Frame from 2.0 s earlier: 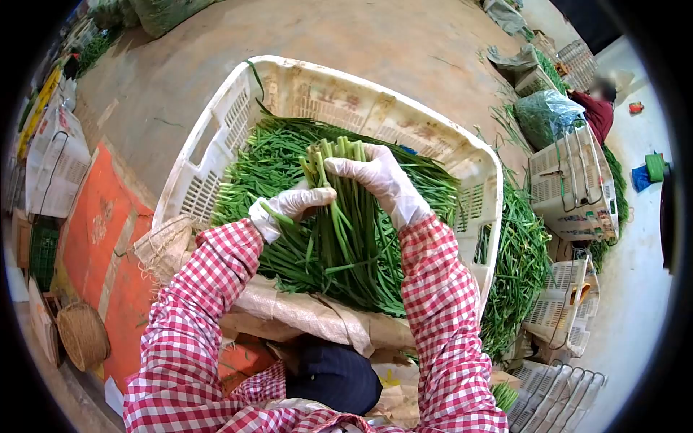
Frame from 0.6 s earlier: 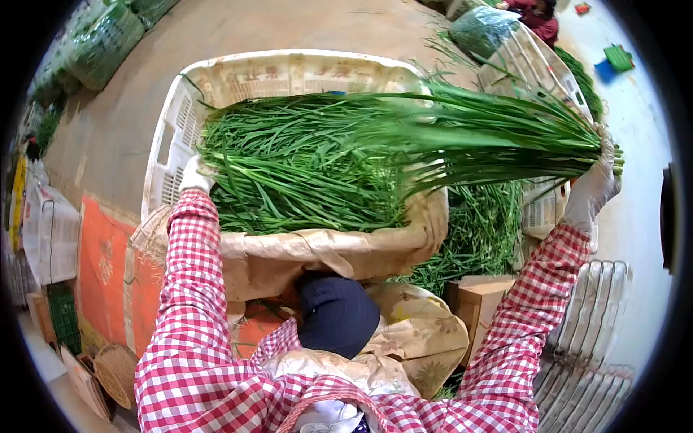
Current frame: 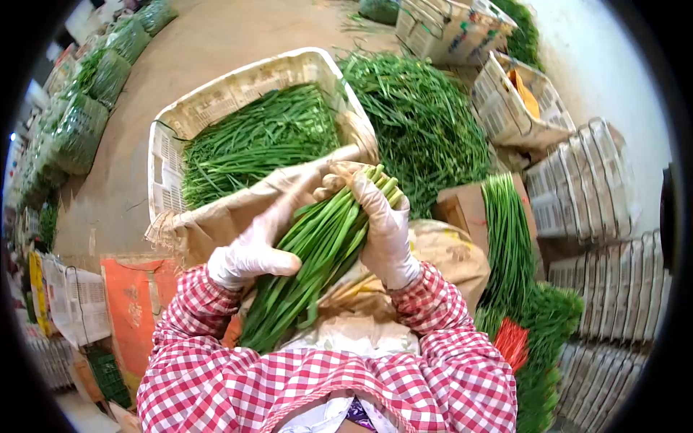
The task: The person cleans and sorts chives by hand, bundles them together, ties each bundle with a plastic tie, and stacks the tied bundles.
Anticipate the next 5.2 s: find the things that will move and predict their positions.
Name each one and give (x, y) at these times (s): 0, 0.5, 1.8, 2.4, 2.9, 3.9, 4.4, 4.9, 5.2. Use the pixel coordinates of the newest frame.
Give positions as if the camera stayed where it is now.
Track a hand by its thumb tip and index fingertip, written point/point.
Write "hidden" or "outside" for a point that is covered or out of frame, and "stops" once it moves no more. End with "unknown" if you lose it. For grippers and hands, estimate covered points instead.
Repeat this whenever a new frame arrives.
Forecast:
handful of green chives: (316, 249) (336, 283) (332, 277) (322, 284) (334, 288) (325, 286) (329, 288) (345, 289) (338, 286)
left hand: (304, 280)/(311, 170) (321, 330)/(335, 303) (330, 320)/(330, 302) (297, 305)/(306, 307) (317, 312)/(324, 311) (299, 310)/(305, 304) (308, 316)/(305, 305) (320, 320)/(325, 314) (308, 311)/(313, 310)
right hand: (362, 176)/(347, 165) (459, 189)/(438, 192) (356, 253)/(359, 238) (369, 269)/(368, 255) (370, 247)/(373, 226) (367, 273)/(370, 263) (459, 204)/(455, 186) (367, 231)/(372, 232) (396, 211)/(400, 194)

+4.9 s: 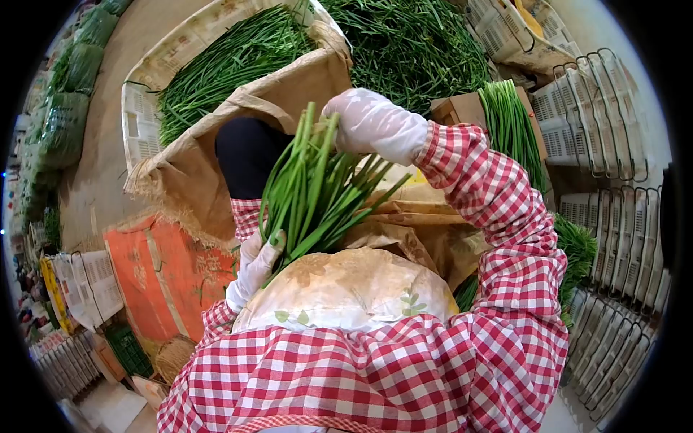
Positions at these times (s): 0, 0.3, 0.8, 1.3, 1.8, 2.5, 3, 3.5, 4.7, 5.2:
handful of green chives: (309, 197) (301, 195) (308, 197) (317, 201) (320, 203) (320, 219) (328, 208) (320, 210) (315, 206) (295, 213)
left hand: (279, 237)/(289, 230) (268, 228)/(274, 227) (278, 222)/(290, 229) (284, 231)/(296, 224) (282, 233)/(299, 227) (271, 229)/(303, 209) (290, 240)/(304, 222) (286, 236)/(299, 214) (279, 246)/(289, 216) (249, 226)/(275, 218)
right hand: (329, 125)/(336, 128) (362, 99)/(370, 85) (357, 129)/(348, 123) (322, 138)/(322, 120) (340, 95)/(340, 90) (312, 144)/(312, 141) (387, 37)/(399, 38) (318, 159)/(320, 147) (386, 17)/(390, 26) (381, 37)/(377, 42)

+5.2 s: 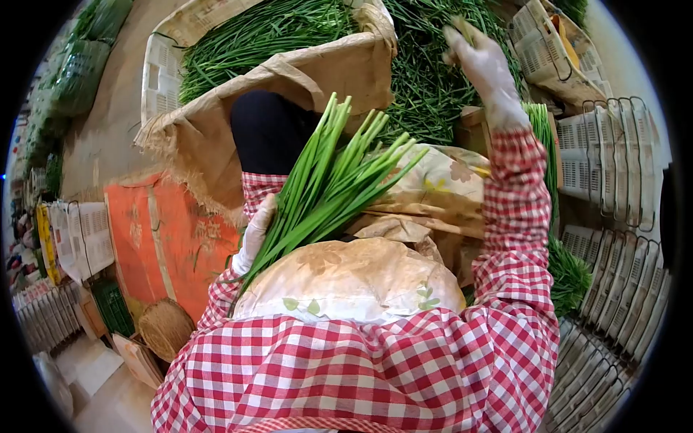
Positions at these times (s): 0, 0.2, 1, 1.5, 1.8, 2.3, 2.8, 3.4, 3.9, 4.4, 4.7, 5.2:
handful of green chives: (322, 193) (313, 187) (363, 167) (336, 169) (340, 172) (342, 187) (346, 192) (296, 175) (348, 170) (358, 168) (366, 162) (346, 190)
left hand: (271, 199)/(299, 195) (265, 195)/(292, 187) (312, 162)/(340, 166) (306, 197)/(319, 192) (323, 225)/(324, 187) (324, 227)/(324, 186) (328, 226)/(320, 176) (263, 207)/(276, 194) (321, 208)/(328, 176) (350, 177)/(360, 103) (376, 187)/(396, 150) (361, 221)/(379, 149)
right hand: (447, 36)/(438, 39) (413, 163)/(401, 163) (384, 110)/(354, 114) (403, 104)/(401, 99) (380, 127)/(375, 116) (371, 122)/(366, 100) (352, 125)/(353, 116) (388, 106)/(375, 111) (374, 116)/(349, 105) (398, 119)/(378, 110) (417, 90)/(398, 89) (359, 174)/(359, 156)

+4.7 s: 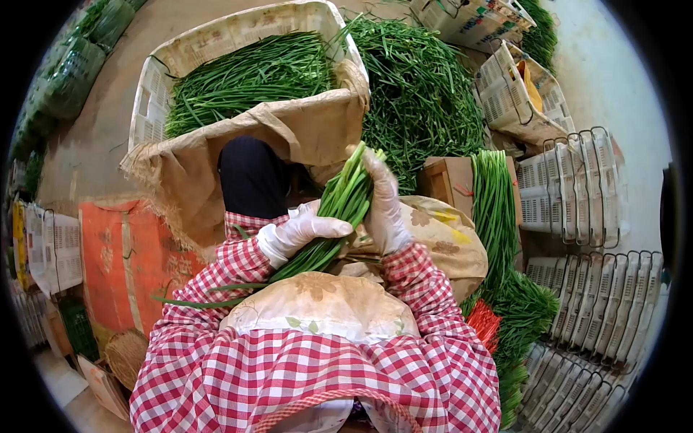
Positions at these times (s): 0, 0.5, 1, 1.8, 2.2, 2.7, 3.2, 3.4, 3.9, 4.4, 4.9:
handful of green chives: (339, 211) (321, 235) (333, 245) (303, 233) (317, 177) (434, 165) (416, 233) (414, 231) (483, 245) (408, 208) (415, 222)
left hand: (347, 233)/(364, 201) (334, 262)/(350, 200) (326, 269)/(329, 205) (290, 234)/(317, 211) (329, 149)/(332, 123) (335, 111)/(351, 112) (362, 182)/(362, 165) (367, 180)/(366, 170) (360, 152)/(352, 155) (413, 154)/(431, 141) (434, 180)/(439, 178)
right hand: (385, 150)/(369, 148) (333, 222)/(333, 206) (344, 224)/(351, 216) (331, 168)/(322, 143) (290, 225)/(309, 175) (422, 221)/(421, 201) (409, 277)/(406, 252) (407, 273)/(408, 244) (467, 291)/(455, 272) (392, 250)/(420, 216) (452, 125)/(450, 89)

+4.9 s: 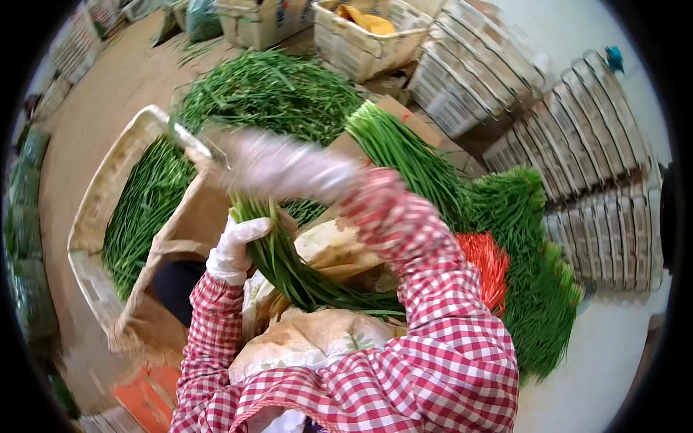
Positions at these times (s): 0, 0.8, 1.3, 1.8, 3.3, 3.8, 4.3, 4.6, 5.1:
handful of green chives: (281, 265) (287, 117) (446, 127) (400, 136) hidden hidden hidden hidden hidden
large bundle of cleaned chives: (412, 160) (412, 160) (412, 160) (412, 160) (412, 160) (412, 160) (412, 160) (412, 160) (396, 146)
red plastic tie: (360, 166) (360, 166) (360, 166) (360, 166) (407, 118) (357, 170) (404, 116) (364, 165) (376, 138)
left hand: (262, 224)/(281, 207) (76, 154)/(115, 115) (273, 126)/(283, 129) (320, 103)/(325, 104) (400, 128)/(397, 127) (356, 142)/(358, 144) (360, 172)/(371, 168) (352, 175)/(357, 174) (385, 125)/(387, 126)
right hand: (219, 184)/(218, 137) (215, 139)/(213, 104) (459, 139)/(457, 117) (380, 151)/(403, 122) (407, 111)/(408, 116) (404, 114)/(404, 114) (404, 110)/(402, 111) (397, 113)/(396, 115) (389, 123)/(390, 124)

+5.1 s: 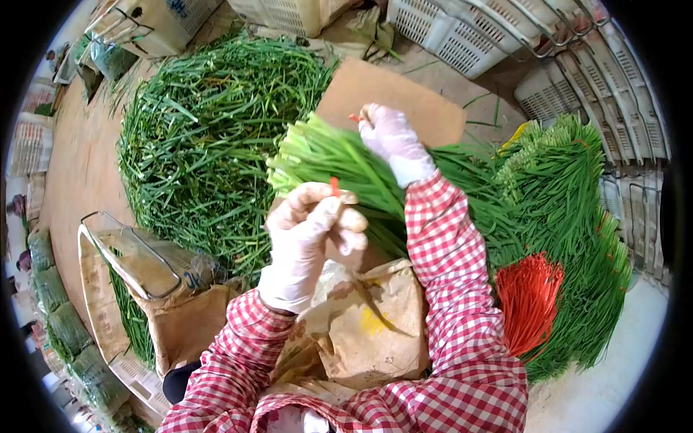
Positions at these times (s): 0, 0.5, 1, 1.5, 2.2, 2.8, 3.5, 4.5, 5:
large bundle of cleaned chives: (379, 189) (427, 190) (409, 201) (404, 201) (404, 199) (398, 177) (415, 184) (404, 188) (416, 122)
red plastic tie: (336, 186) (358, 144) (361, 138) (361, 142) (354, 178) (339, 209) hidden (312, 203) (307, 189)
left hand: (331, 198)/(339, 192) (359, 156)/(368, 160) (360, 145)/(373, 158) (364, 148)/(370, 155) (332, 227)/(343, 132) (331, 251)/(288, 193) (332, 211)/(324, 176) (277, 164)/(313, 169) (287, 155)/(310, 142)
right hand: (361, 120)/(364, 118) (360, 135)/(359, 138) (366, 139)/(362, 137) (369, 147)/(359, 145) (372, 149)/(369, 149) (375, 205)/(373, 205) (317, 200)/(319, 192) (306, 253)/(309, 225) (335, 238)/(338, 182)

